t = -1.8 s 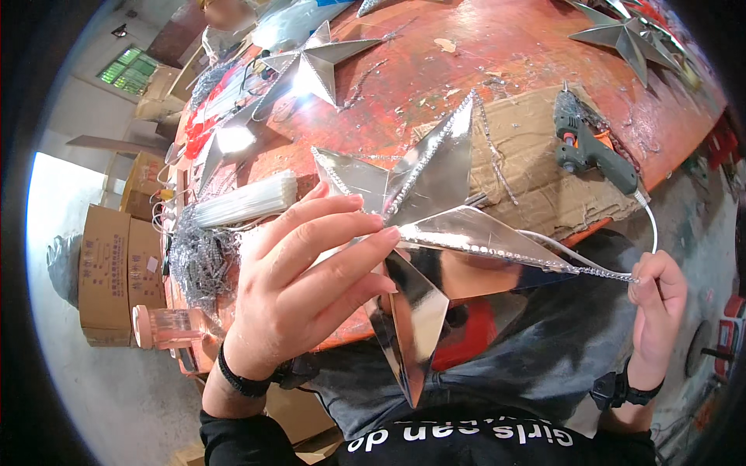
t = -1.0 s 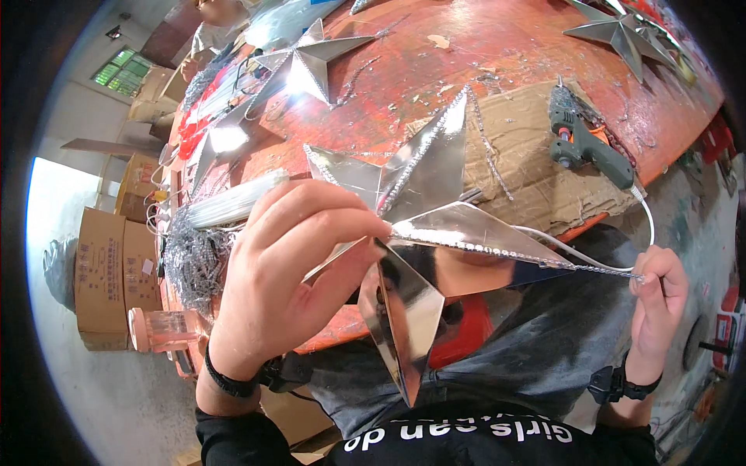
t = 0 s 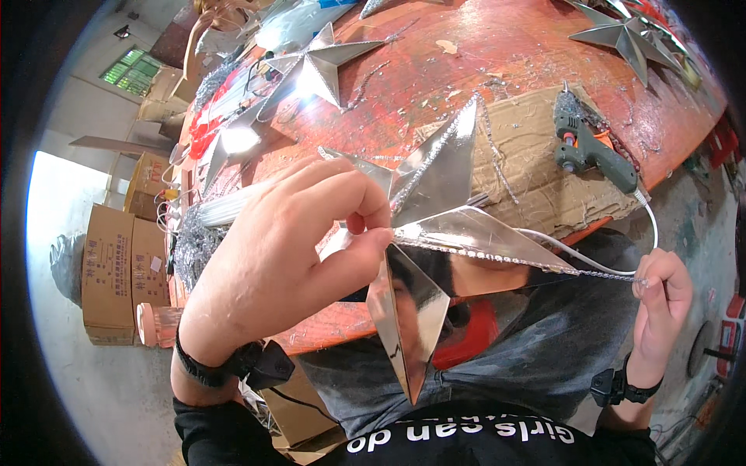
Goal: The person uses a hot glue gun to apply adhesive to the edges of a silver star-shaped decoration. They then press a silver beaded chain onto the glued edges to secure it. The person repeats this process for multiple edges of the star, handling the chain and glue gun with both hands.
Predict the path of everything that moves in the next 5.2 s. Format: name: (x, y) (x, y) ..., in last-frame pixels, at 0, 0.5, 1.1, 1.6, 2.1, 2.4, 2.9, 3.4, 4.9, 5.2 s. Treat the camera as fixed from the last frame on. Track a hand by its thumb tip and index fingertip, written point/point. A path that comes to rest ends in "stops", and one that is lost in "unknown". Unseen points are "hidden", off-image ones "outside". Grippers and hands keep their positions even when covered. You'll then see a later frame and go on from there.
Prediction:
silver beaded chain: (515, 260) (519, 262) (511, 258) (508, 258) (510, 264) (507, 267) (486, 261) (484, 262) (487, 262) (491, 258)
left hand: (365, 244)/(359, 229) (382, 236)/(362, 220) (378, 230)/(375, 193) (330, 260)/(346, 249) (378, 282)/(377, 258) (387, 286)/(374, 260) (391, 285)/(381, 267) (396, 288)/(384, 271) (399, 297)/(380, 269) (403, 291)/(387, 263)
right hand: (647, 278)/(647, 291) (645, 288)/(646, 301) (641, 281)/(642, 294) (641, 284)/(641, 293) (632, 285)/(638, 297) (626, 289)/(633, 302) (631, 282)/(625, 251) (585, 309)/(562, 279) (581, 267)/(597, 193) (609, 256)/(612, 208)

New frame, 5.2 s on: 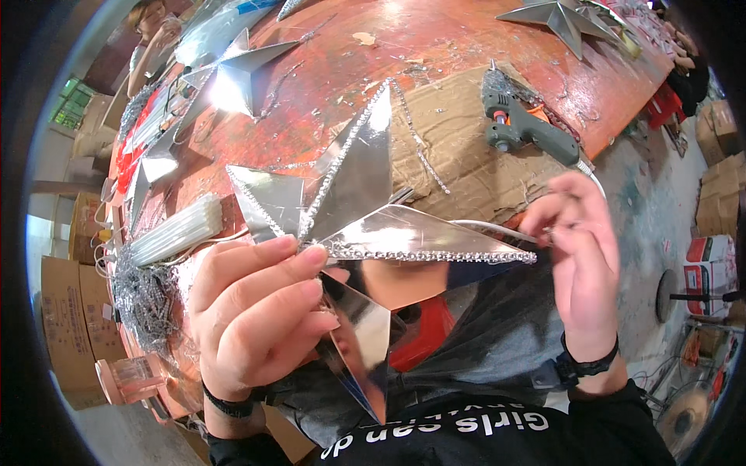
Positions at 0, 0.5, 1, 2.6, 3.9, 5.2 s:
large silver mirror star: (315, 249) (321, 248) (318, 245) (361, 259) stops
silver beaded chain: (429, 256) (421, 250) (395, 246) (422, 245) stops
left hand: (337, 310)/(311, 285) (340, 308)/(318, 279) (340, 311)/(313, 270) (159, 228)/(148, 207) (309, 298)/(287, 240) (206, 291)/(138, 208)
right hand: (560, 234)/(556, 184) (513, 289)/(511, 290) (480, 296)/(464, 287) unknown

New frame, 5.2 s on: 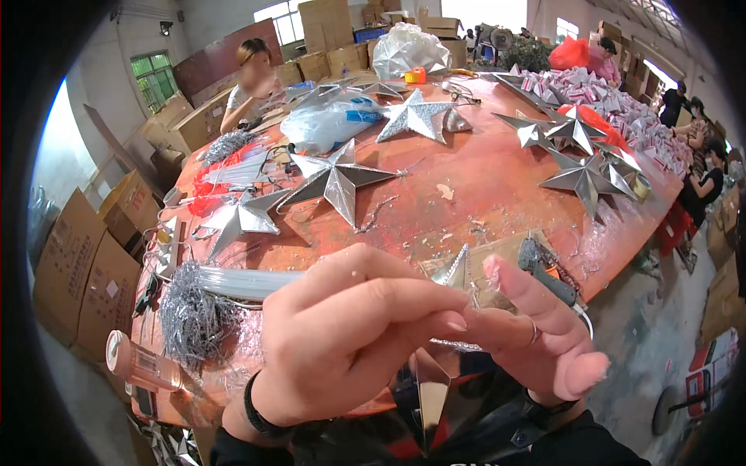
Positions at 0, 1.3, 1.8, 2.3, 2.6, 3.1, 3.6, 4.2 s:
left hand: (454, 326)/(444, 296) (460, 302)/(467, 286) (456, 304)/(448, 290) (451, 295)/(463, 300) (451, 286)/(453, 296) (467, 314)/(475, 301) (488, 336)/(488, 319) (505, 354)/(514, 349)
right hand: (625, 363)/(478, 269) (612, 423)/(512, 329) outside/(456, 312) outside/(462, 309) (466, 460)/(444, 323) (502, 443)/(478, 308) (550, 409)/(506, 323) (497, 358)/(517, 348)

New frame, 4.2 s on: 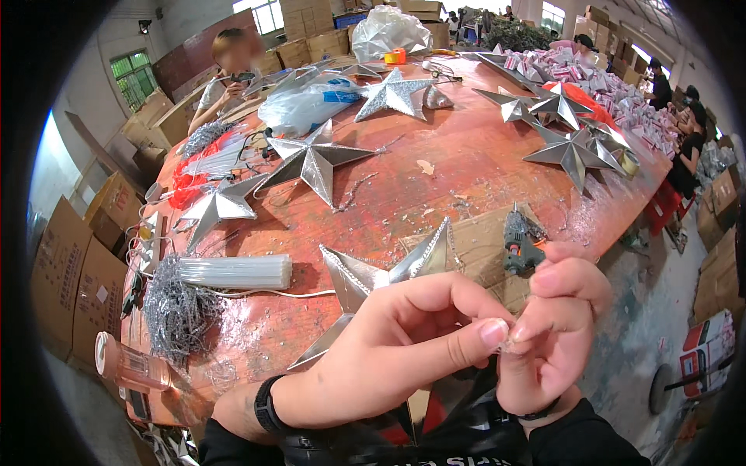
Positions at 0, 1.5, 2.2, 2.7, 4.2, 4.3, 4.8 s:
left hand: (493, 331)/(504, 325) (486, 324)/(464, 297) (462, 304)/(457, 259) (440, 279)/(453, 271) (457, 299)/(451, 285) (456, 308)/(448, 289) (398, 243)/(388, 296)
right hand: (485, 336)/(508, 325) (625, 288)/(541, 240) (636, 407)/(580, 213) (636, 398)/(572, 218) (642, 289)/(530, 198) (625, 264)/(514, 201) (648, 266)/(562, 178)

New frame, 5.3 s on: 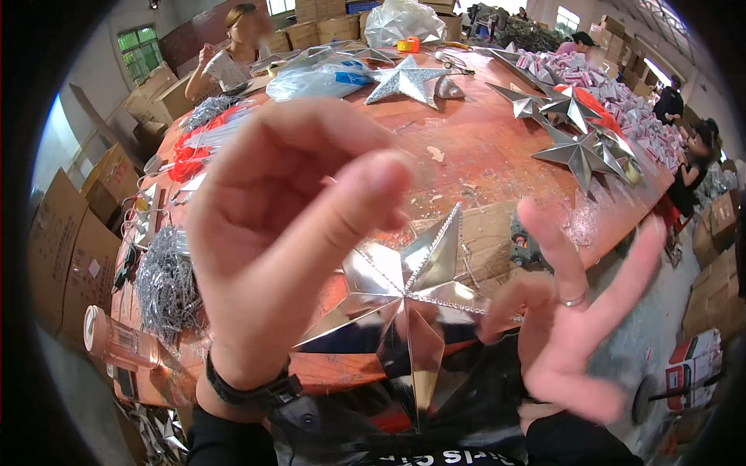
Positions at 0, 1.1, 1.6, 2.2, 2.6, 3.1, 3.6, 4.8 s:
left hand: (371, 160)/(363, 144) (493, 309)/(489, 273) (483, 291)/(480, 266) (470, 257)/(465, 243) (496, 280)/(484, 270) (475, 295)/(477, 274) (490, 280)/(492, 270) (488, 264)/(486, 237)
right hand: (630, 411)/(644, 210) (662, 309)/(506, 252) (638, 254)/(523, 236) (647, 303)/(468, 290) (656, 300)/(505, 302) (664, 324)/(502, 283) (644, 349)/(489, 290) (635, 330)/(492, 235)

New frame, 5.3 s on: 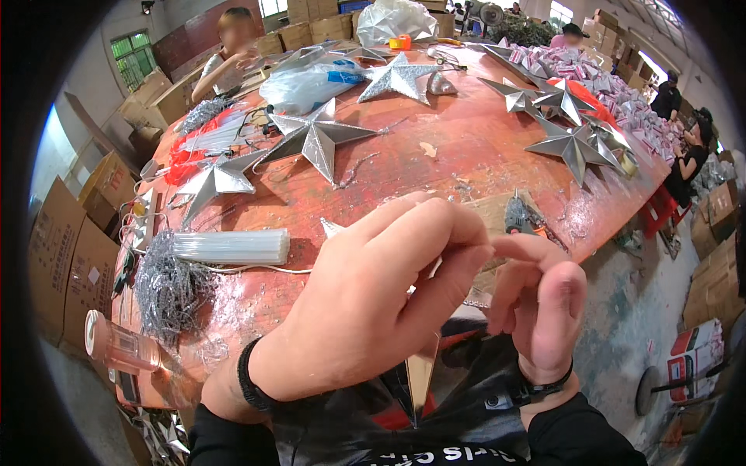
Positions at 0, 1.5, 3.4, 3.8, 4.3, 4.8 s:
left hand: (463, 257)/(467, 245) (482, 292)/(500, 276) (510, 312)/(508, 301) (494, 306)/(511, 289) (496, 317)/(494, 303) (500, 368)/(483, 379)
right hand: (578, 274)/(480, 246) (511, 280)/(499, 304) (546, 286)/(493, 325) (530, 296)/(487, 327) (503, 328)/(489, 358) (576, 309)/(561, 295)

